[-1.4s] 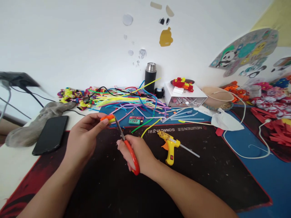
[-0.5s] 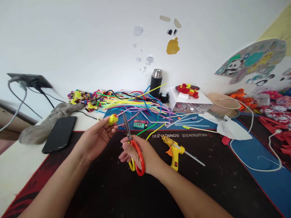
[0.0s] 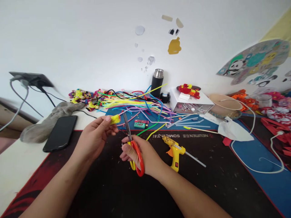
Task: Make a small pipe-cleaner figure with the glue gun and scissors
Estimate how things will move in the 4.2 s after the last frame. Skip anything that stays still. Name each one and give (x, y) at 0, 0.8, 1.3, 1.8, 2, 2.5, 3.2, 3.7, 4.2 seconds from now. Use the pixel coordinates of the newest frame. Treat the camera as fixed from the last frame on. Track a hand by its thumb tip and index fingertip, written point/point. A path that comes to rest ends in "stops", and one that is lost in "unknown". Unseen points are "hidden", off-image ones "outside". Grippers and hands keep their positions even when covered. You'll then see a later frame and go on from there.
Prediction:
small yellow, orange and pink pipe-cleaner figure: (115, 119) (118, 123) (116, 122) (116, 122) (117, 123) (120, 124) (123, 126) (124, 127) (119, 123)
left hand: (113, 117)/(115, 120) (119, 119)/(115, 126) (117, 118)/(113, 125) (116, 118)/(113, 125) (117, 118)/(113, 126) (121, 120)/(116, 128) (125, 124)/(118, 128) (125, 124)/(119, 128) (120, 119)/(117, 125)
right hand: (119, 145)/(121, 143) (113, 154)/(120, 145) (111, 158)/(120, 146) (118, 146)/(122, 143) (117, 148)/(121, 145) (116, 148)/(121, 147) (118, 145)/(123, 149) (118, 144)/(123, 148) (121, 140)/(128, 149)

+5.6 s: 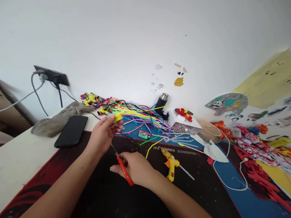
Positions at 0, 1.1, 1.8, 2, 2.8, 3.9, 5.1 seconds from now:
small yellow, orange and pink pipe-cleaner figure: (118, 117) (140, 140) (142, 138) (142, 138) (141, 138) (141, 139) (140, 140)
left hand: (118, 115)/(116, 119) (145, 138)/(141, 140) (147, 142)/(143, 137) (147, 140)/(143, 138) (146, 137)/(141, 141) (146, 142)/(142, 136) (144, 137)/(140, 139)
right hand: (108, 171)/(118, 169) (146, 137)/(142, 137) (143, 140)/(141, 138) (143, 140)/(142, 139) (144, 139)/(142, 139) (143, 139)/(139, 140) (137, 147)/(140, 133)

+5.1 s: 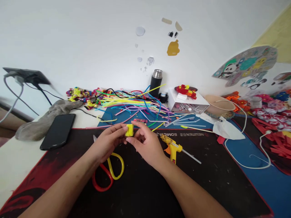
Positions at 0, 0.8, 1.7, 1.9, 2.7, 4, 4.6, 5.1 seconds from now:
red and yellow handled scissors: (105, 165) (105, 165) (105, 165) (105, 165) (99, 167) (119, 147) (128, 137) (132, 140)
small yellow, orange and pink pipe-cleaner figure: (130, 130) (129, 129) (130, 131) (128, 128) (115, 120) (112, 119) (114, 119) (119, 123)
left hand: (131, 127)/(130, 129) (133, 132)/(132, 128) (136, 136)/(132, 129) (134, 133)/(129, 128) (120, 121)/(116, 117) (119, 120)/(114, 118) (120, 121)/(117, 119) (126, 125)/(123, 123)
right hand: (127, 139)/(130, 122) (130, 138)/(129, 124) (133, 128)/(131, 129) (135, 127)/(132, 129) (99, 179)/(106, 166) (117, 149)/(121, 144) (129, 134)/(129, 131) (127, 133)/(127, 140)

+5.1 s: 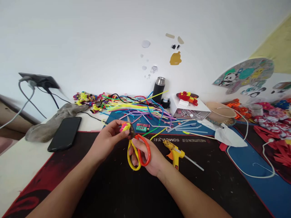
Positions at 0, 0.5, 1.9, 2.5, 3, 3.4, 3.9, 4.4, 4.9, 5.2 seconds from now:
small yellow, orange and pink pipe-cleaner figure: (125, 127) (120, 124) (118, 121) (118, 122) (119, 123) stops
left hand: (132, 130)/(128, 127) (124, 125)/(120, 122) (122, 124)/(117, 119) (122, 124)/(117, 120) (123, 125)/(117, 122) (125, 126)/(118, 123) (125, 127)/(120, 124) (126, 127)/(120, 125) (125, 127)/(120, 124) (124, 126)/(118, 124)
right hand: (132, 137)/(131, 144) (137, 132)/(130, 134) (122, 147)/(124, 138) (122, 150)/(123, 141) (122, 149)/(125, 144) (123, 147)/(125, 145) (126, 147)/(125, 147) (129, 149)/(127, 151) (126, 147)/(126, 147) (122, 149)/(125, 145)

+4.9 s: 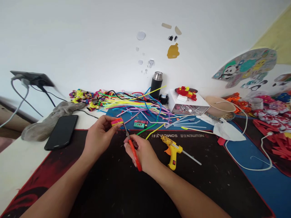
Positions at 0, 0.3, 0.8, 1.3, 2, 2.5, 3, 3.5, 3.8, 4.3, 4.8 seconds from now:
red and yellow handled scissors: (131, 144) (129, 144) (129, 145) (131, 144) (131, 144) (137, 139) (135, 139) (135, 140) (134, 141) (130, 144) (132, 142)
left hand: (121, 124)/(116, 122) (120, 124)/(114, 121) (120, 123)/(113, 120) (122, 124)/(114, 121) (124, 124)/(117, 122) (122, 124)/(112, 119) (114, 120)/(113, 116) (115, 121)/(116, 116) (118, 120)/(115, 116) (118, 119)/(114, 114) (120, 122)/(114, 116)
right hand: (123, 144)/(123, 144) (118, 146)/(121, 143) (114, 151)/(119, 144) (118, 145)/(120, 141) (118, 144)/(122, 147) (130, 131)/(125, 138) (128, 132)/(123, 140) (127, 133)/(123, 140) (125, 135)/(123, 142) (127, 145)/(116, 138) (124, 139)/(121, 141)

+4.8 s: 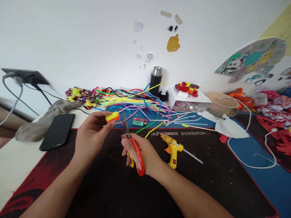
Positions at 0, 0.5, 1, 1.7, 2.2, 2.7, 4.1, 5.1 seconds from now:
small yellow, orange and pink pipe-cleaner figure: (113, 117) (117, 120) (118, 121) (119, 123) (119, 123) (119, 123) (118, 121) (112, 120)
left hand: (117, 121)/(110, 114) (120, 125)/(115, 118) (121, 126)/(116, 119) (121, 126)/(118, 121) (121, 126)/(119, 122) (122, 125)/(118, 121) (121, 122)/(118, 119) (111, 114)/(110, 121)
right hand: (121, 139)/(119, 140) (119, 140)/(119, 139) (119, 139)/(120, 141) (119, 140)/(125, 148) (122, 142)/(129, 150) (123, 143)/(124, 151) (124, 136)/(121, 144) (120, 137)/(121, 140)

